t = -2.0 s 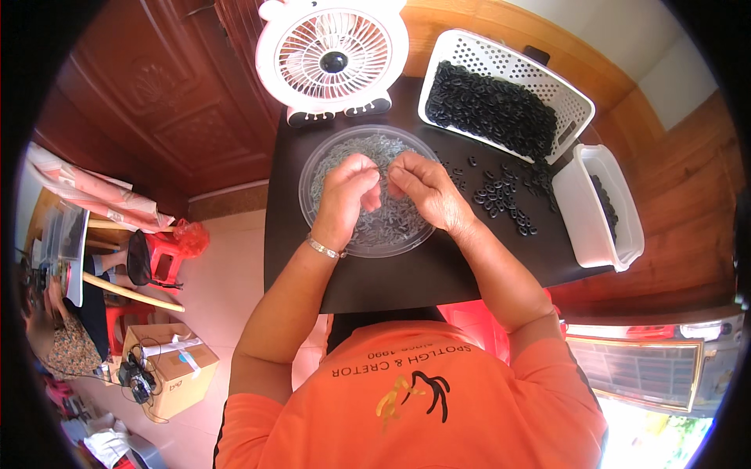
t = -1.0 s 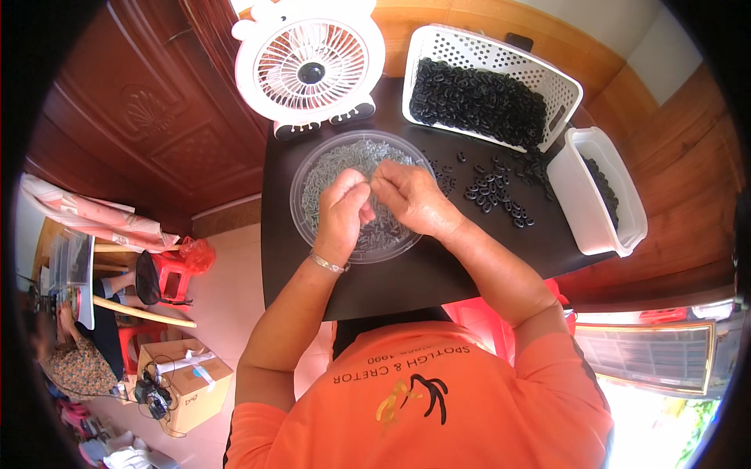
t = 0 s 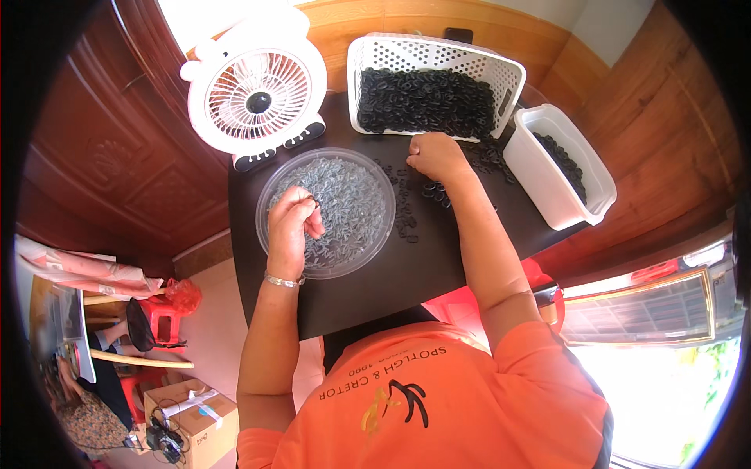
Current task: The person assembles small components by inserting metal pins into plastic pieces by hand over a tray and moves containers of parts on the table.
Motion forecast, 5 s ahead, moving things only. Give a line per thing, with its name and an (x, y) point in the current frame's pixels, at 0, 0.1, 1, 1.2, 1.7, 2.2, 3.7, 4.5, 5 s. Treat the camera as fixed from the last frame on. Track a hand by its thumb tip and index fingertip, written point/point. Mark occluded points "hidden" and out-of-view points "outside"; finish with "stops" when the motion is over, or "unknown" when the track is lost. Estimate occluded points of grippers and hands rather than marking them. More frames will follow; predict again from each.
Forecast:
small black plastic ring: hidden hidden (365, 159) (339, 183) (336, 189) (332, 194) (323, 201) hidden hidden
right hand: (414, 161)/(415, 156) (416, 159)/(417, 154) (373, 164)/(370, 155) (347, 185)/(342, 175) (343, 193)/(336, 182) (340, 199)/(335, 189) (331, 216)/(326, 194) (325, 218)/(326, 201) (325, 212)/(333, 213)

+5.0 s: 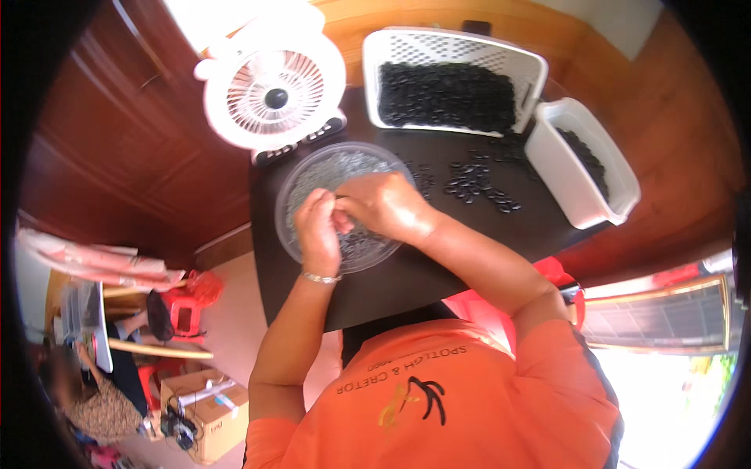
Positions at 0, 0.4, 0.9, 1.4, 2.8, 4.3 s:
left hand: (327, 195)/(339, 206) (329, 197)/(338, 209) (332, 194)/(341, 206) (335, 192)/(344, 205) (315, 189)/(320, 196) (334, 195)/(337, 203)
right hand: (342, 208)/(350, 208) (561, 92)/(564, 86) (429, 167)/(426, 157) (424, 168)/(423, 160) (362, 224)/(363, 218) (345, 182)/(350, 190)

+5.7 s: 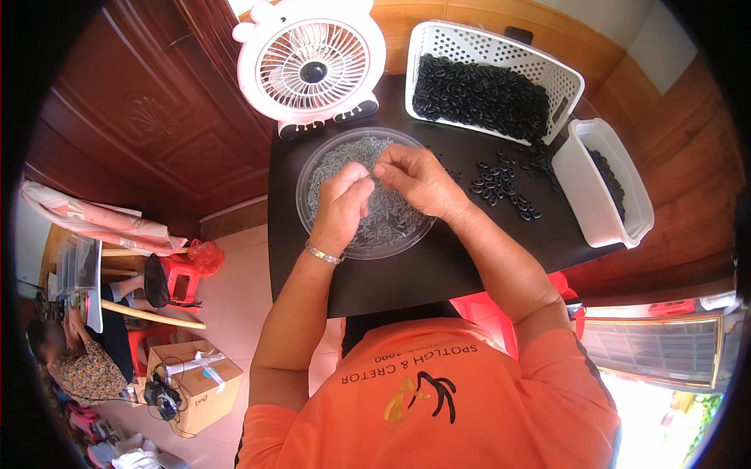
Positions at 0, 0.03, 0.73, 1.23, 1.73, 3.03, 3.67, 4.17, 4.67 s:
small black plastic ring: hidden hidden hidden hidden hidden (390, 144) (369, 164) stops
left hand: (370, 182)/(371, 189) (370, 182)/(371, 189) (369, 179)/(369, 190) (368, 179)/(369, 189) (364, 180)/(366, 186) (367, 178)/(373, 187) (353, 173)/(361, 181) stops
right hand: (379, 169)/(383, 177) (379, 169)/(383, 177) (376, 170)/(383, 177) (381, 162)/(387, 171) (374, 179)/(375, 181) (391, 138)/(384, 136) (378, 164)/(366, 154) stops

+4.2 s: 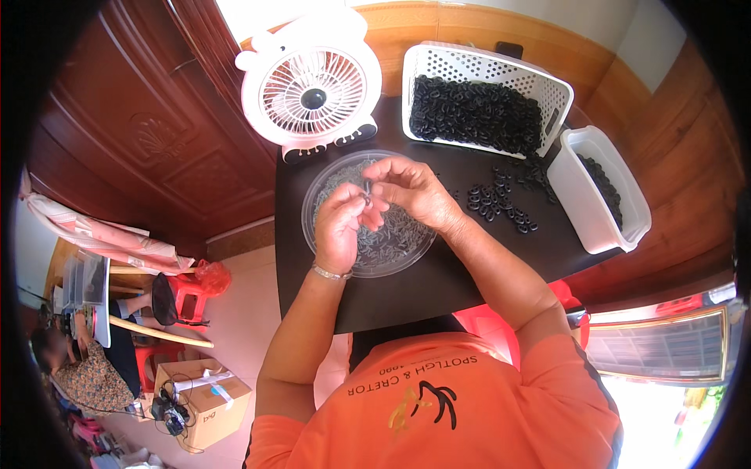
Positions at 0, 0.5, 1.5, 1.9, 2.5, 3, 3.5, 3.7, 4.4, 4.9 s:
right hand: (376, 189)/(365, 177) (377, 187)/(368, 177) (374, 189)/(368, 180) (373, 190)/(367, 183) (372, 193)/(367, 184) (374, 192)/(366, 182) (366, 206)/(363, 188) (367, 207)/(364, 185) (366, 211)/(361, 187) (362, 216)/(356, 188)

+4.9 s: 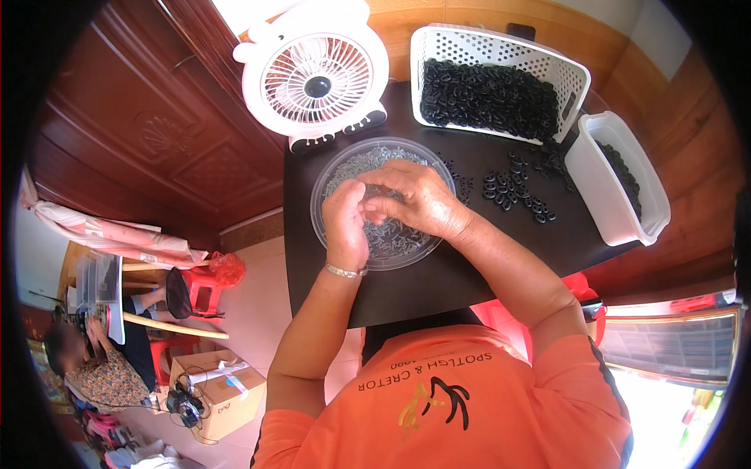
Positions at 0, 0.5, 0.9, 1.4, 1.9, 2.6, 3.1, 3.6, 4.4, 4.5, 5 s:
left hand: (355, 185)/(374, 190) (356, 188)/(374, 190) (353, 187)/(365, 191) (356, 187)/(366, 195) (356, 188)/(367, 193) (358, 189)/(369, 200) (351, 192)/(365, 199) (345, 191)/(359, 199) (370, 199)/(379, 208) (381, 201)/(387, 210) (434, 205)/(437, 201)
right hand: (372, 206)/(364, 178) (371, 208)/(364, 178) (371, 208)/(367, 177) (373, 208)/(372, 183) (370, 209)/(367, 182) (371, 206)/(369, 185) (366, 206)/(367, 197) (412, 158)/(416, 152) (598, 164)/(608, 149) (605, 187)/(616, 174) (625, 221)/(632, 220)

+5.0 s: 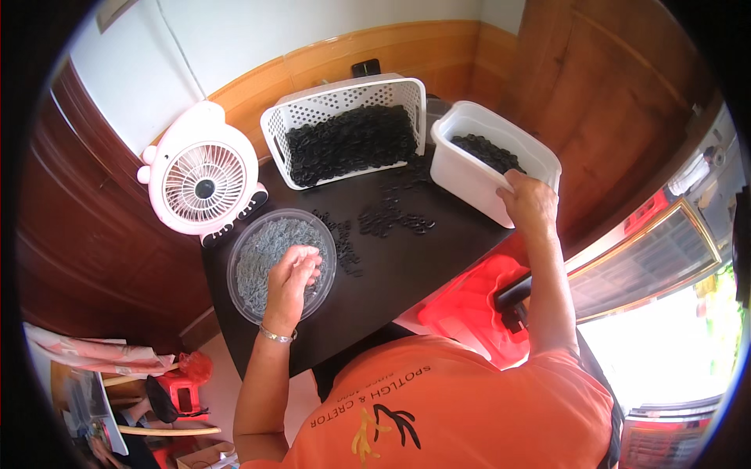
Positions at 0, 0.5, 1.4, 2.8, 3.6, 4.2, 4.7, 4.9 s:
white plastic tub of black parts: (493, 163) (440, 207) (340, 259) (237, 303) (249, 318) (253, 321) (266, 316) (299, 283)
bunch of loose black plastic rings: (414, 174) (414, 174) (414, 174) (414, 174) (423, 175) (381, 190) (417, 183) (417, 183)
left hand: (309, 258)/(315, 253) (336, 217)/(348, 208) (252, 315)/(258, 271) (182, 368)/(190, 331) (195, 382)/(202, 345) (200, 388)/(204, 345) (210, 382)/(214, 338) (226, 337)/(231, 292)
right hand: (505, 193)/(513, 188) (496, 253)/(494, 250) (405, 310)/(404, 300) (456, 124)/(451, 121) (434, 164)/(418, 156) (388, 199)/(380, 184) (404, 206)/(397, 182) (459, 325)/(441, 266)

